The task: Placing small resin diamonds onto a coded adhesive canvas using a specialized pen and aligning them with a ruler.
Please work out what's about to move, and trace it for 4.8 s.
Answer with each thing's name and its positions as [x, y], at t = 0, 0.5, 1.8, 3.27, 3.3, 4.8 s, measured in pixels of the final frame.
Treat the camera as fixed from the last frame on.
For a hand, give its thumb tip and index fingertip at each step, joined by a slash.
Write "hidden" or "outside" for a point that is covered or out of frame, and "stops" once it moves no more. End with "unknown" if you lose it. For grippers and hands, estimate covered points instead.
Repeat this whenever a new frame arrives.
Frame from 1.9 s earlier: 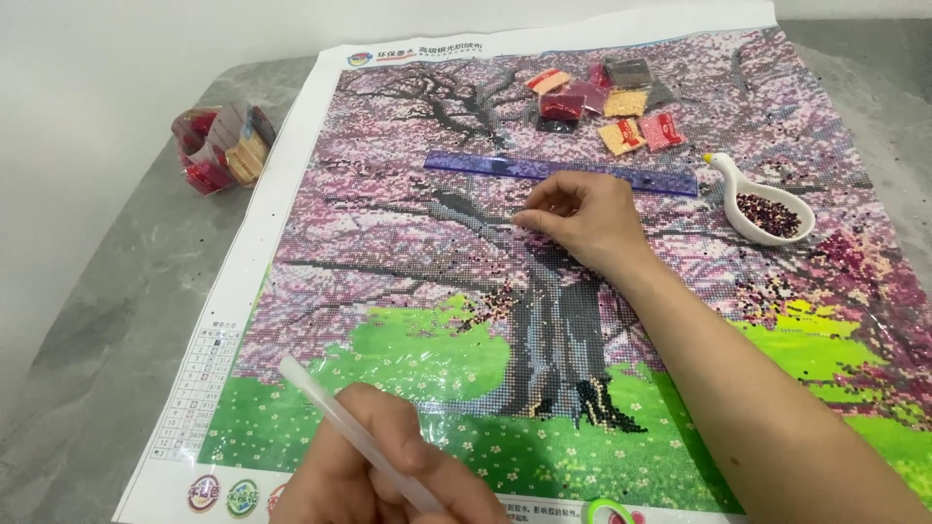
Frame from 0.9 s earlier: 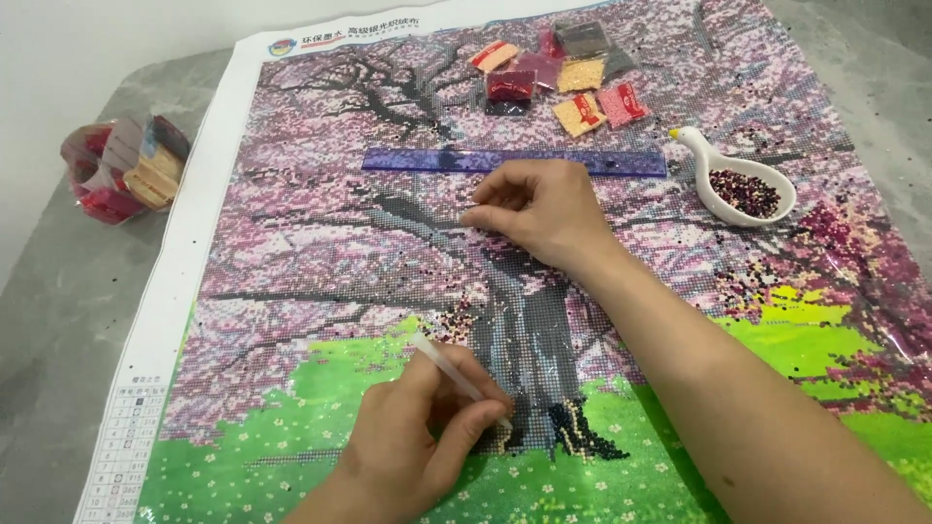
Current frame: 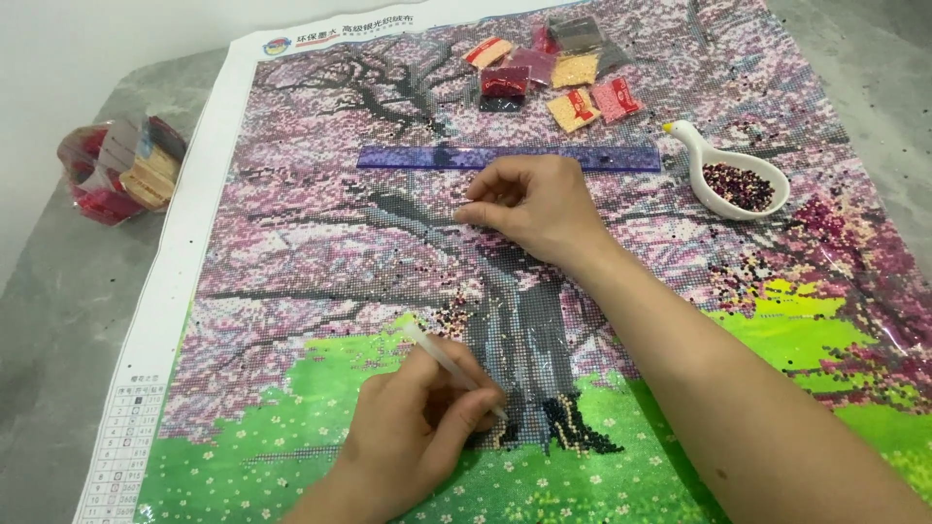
translucent white diamond pen: [456, 371] [459, 370] [327, 291] hidden hidden hidden
left hand: [489, 395]/[477, 384] [496, 396]/[480, 389] [283, 313]/[282, 290] [334, 295]/[334, 281] [334, 295]/[333, 281] [376, 279]/[386, 254]
right hand: [456, 215]/[469, 204] [454, 215]/[468, 204] [479, 244]/[484, 235] [508, 427]/[527, 387] [509, 426]/[527, 385] [617, 334]/[632, 313]

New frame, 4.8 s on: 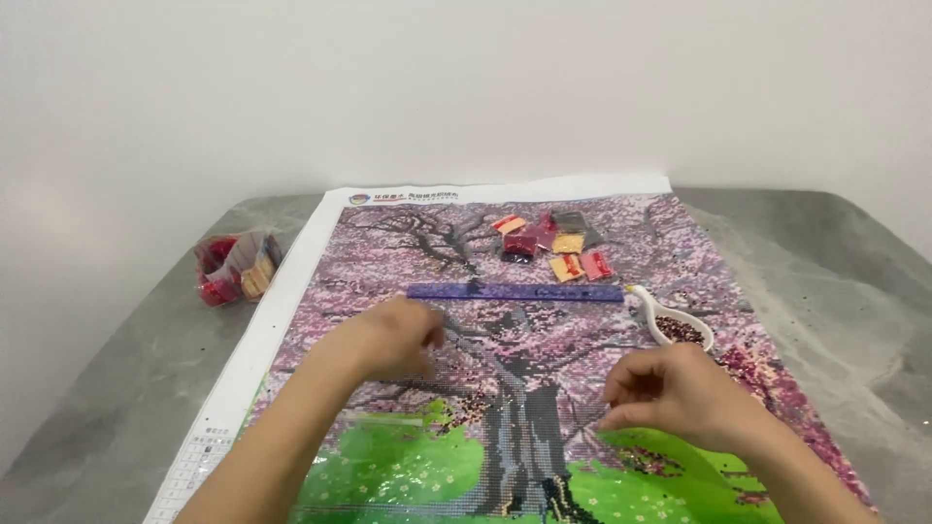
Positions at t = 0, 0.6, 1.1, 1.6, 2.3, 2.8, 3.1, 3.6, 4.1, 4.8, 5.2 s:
translucent white diamond pen: hidden [437, 352] [503, 295] [524, 273] [532, 271] [532, 281] [577, 433] outside outside outside outside
left hand: [429, 369]/[434, 353] [441, 360]/[458, 358] [510, 288]/[511, 283] [537, 277]/[527, 269] [554, 277]/[543, 268] [550, 284]/[542, 277] [599, 453]/[591, 441] outside outside outside outside
right hand: [599, 429]/[609, 413] [497, 392]/[488, 386] [544, 348]/[537, 337] [550, 322]/[545, 308] [566, 314]/[560, 303] [580, 306]/[575, 303] stops

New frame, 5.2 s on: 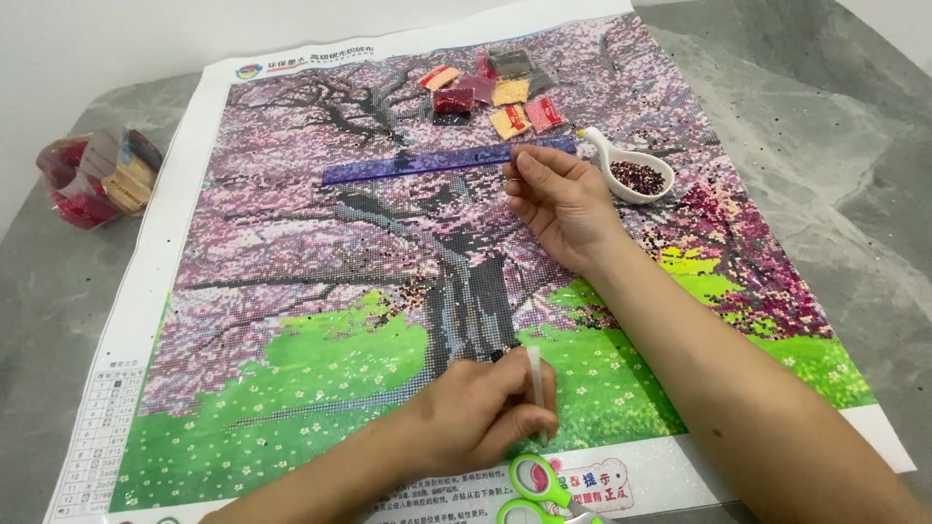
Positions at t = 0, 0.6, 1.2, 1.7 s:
translucent white diamond pen: [537, 392] [541, 397] [534, 386] [568, 421]
left hand: [554, 416]/[545, 405] [556, 422]/[537, 411] [551, 408]/[542, 400] [544, 434]/[541, 431]

